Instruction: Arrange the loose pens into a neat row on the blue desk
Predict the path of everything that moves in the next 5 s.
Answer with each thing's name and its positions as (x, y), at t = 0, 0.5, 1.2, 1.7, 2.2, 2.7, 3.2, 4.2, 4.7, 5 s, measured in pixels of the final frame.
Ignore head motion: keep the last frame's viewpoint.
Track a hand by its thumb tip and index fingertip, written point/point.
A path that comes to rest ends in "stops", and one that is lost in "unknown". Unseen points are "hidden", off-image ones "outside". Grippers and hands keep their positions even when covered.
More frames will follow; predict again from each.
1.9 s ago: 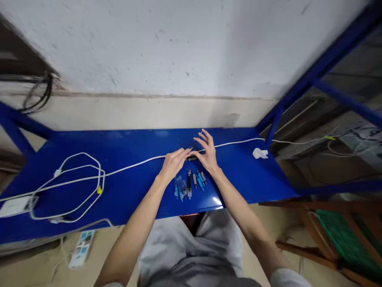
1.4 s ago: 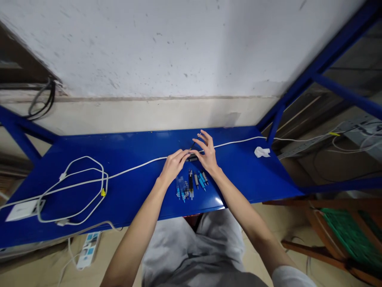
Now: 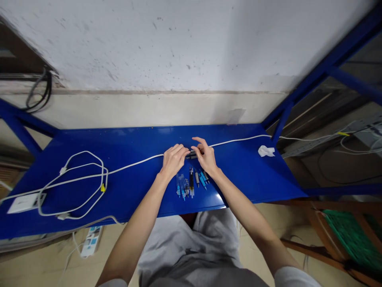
right hand: (193, 147)/(192, 139) (194, 146)/(193, 140) (188, 181)/(187, 177) (186, 180)/(187, 177) (193, 151)/(196, 149) (194, 149)/(195, 148) (196, 147)/(197, 147) (197, 145)/(198, 144) (196, 146)/(196, 148) (193, 150)/(195, 149)

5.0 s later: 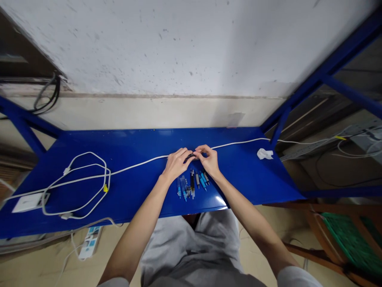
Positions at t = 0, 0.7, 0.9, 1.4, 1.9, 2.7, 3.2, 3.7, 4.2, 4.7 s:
grey pen grip: hidden hidden hidden hidden (208, 169) (199, 148) (198, 148) (194, 155) hidden hidden
left hand: (194, 157)/(193, 155) (187, 151)/(188, 151) (187, 151)/(188, 152) (185, 152)/(189, 151) (187, 153)/(190, 153) (190, 153)/(192, 153) (190, 152)/(192, 153) (189, 157)/(194, 148) (187, 161)/(196, 145) (189, 163)/(197, 144)
right hand: (194, 152)/(195, 151) (205, 151)/(203, 150) (209, 167)/(206, 158) (208, 188)/(203, 164) (209, 178)/(203, 167) (203, 143)/(199, 146) (203, 144)/(199, 146) (192, 157)/(191, 154) (195, 152)/(198, 161) (191, 155)/(193, 162)

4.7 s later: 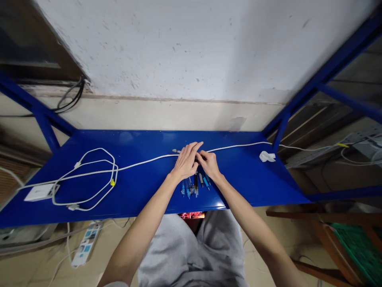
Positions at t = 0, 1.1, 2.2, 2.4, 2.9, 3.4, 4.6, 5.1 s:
left hand: (193, 162)/(202, 143) (191, 150)/(193, 150) (192, 153)/(191, 148) (190, 152)/(191, 150) (192, 154)/(191, 153) (194, 161)/(195, 160) (186, 151)/(179, 160) (192, 163)/(184, 172)
right hand: (195, 153)/(197, 161) (197, 151)/(197, 148) (201, 148)/(198, 149) (201, 148)/(198, 148) (200, 149)/(198, 150) (203, 147)/(207, 159) (205, 146)/(206, 158) (205, 146)/(204, 157)

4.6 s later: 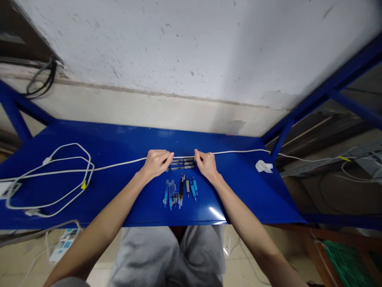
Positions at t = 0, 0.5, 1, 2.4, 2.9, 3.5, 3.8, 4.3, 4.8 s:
translucent blue pen barrel: (166, 193) (165, 196) (157, 201) (175, 161) (177, 162) (177, 163) (178, 160) hidden hidden
thin pen refill: hidden hidden hidden hidden hidden hidden (184, 163) (188, 146) (189, 144)
left hand: (172, 155)/(164, 165) (178, 170)/(168, 179) (164, 183)/(156, 189) (179, 162)/(177, 163) (179, 161)/(176, 163) (180, 162)/(177, 164) (180, 160)/(177, 160) (177, 156)/(182, 154) (176, 156)/(182, 153)
right hand: (195, 151)/(196, 163) (195, 151)/(194, 162) (193, 151)/(194, 163) (182, 170)/(182, 159) (178, 211)/(182, 169) (178, 208)/(180, 170) (180, 179)/(190, 140) (180, 157)/(195, 135) (180, 155)/(196, 133)

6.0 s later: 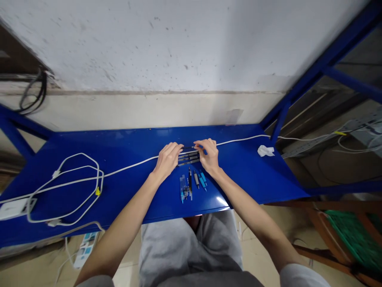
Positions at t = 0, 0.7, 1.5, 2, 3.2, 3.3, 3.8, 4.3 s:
right hand: (196, 146)/(193, 145) (192, 146)/(191, 151) (193, 169)/(192, 169) (185, 182)/(186, 177) (190, 147)/(189, 148) stops

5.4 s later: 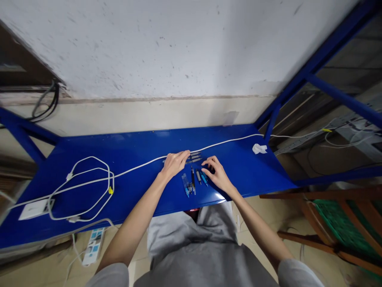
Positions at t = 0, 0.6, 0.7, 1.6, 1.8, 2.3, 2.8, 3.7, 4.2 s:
blue pen grip: (205, 175) hidden hidden (207, 155) (194, 145) (189, 150) stops
right hand: (202, 169)/(201, 164) (201, 173)/(199, 168) (203, 172)/(200, 172) (204, 155)/(205, 152) (195, 152)/(192, 139) (193, 153)/(186, 148) (194, 151)/(187, 148) (197, 150)/(189, 146) (195, 150)/(190, 146)

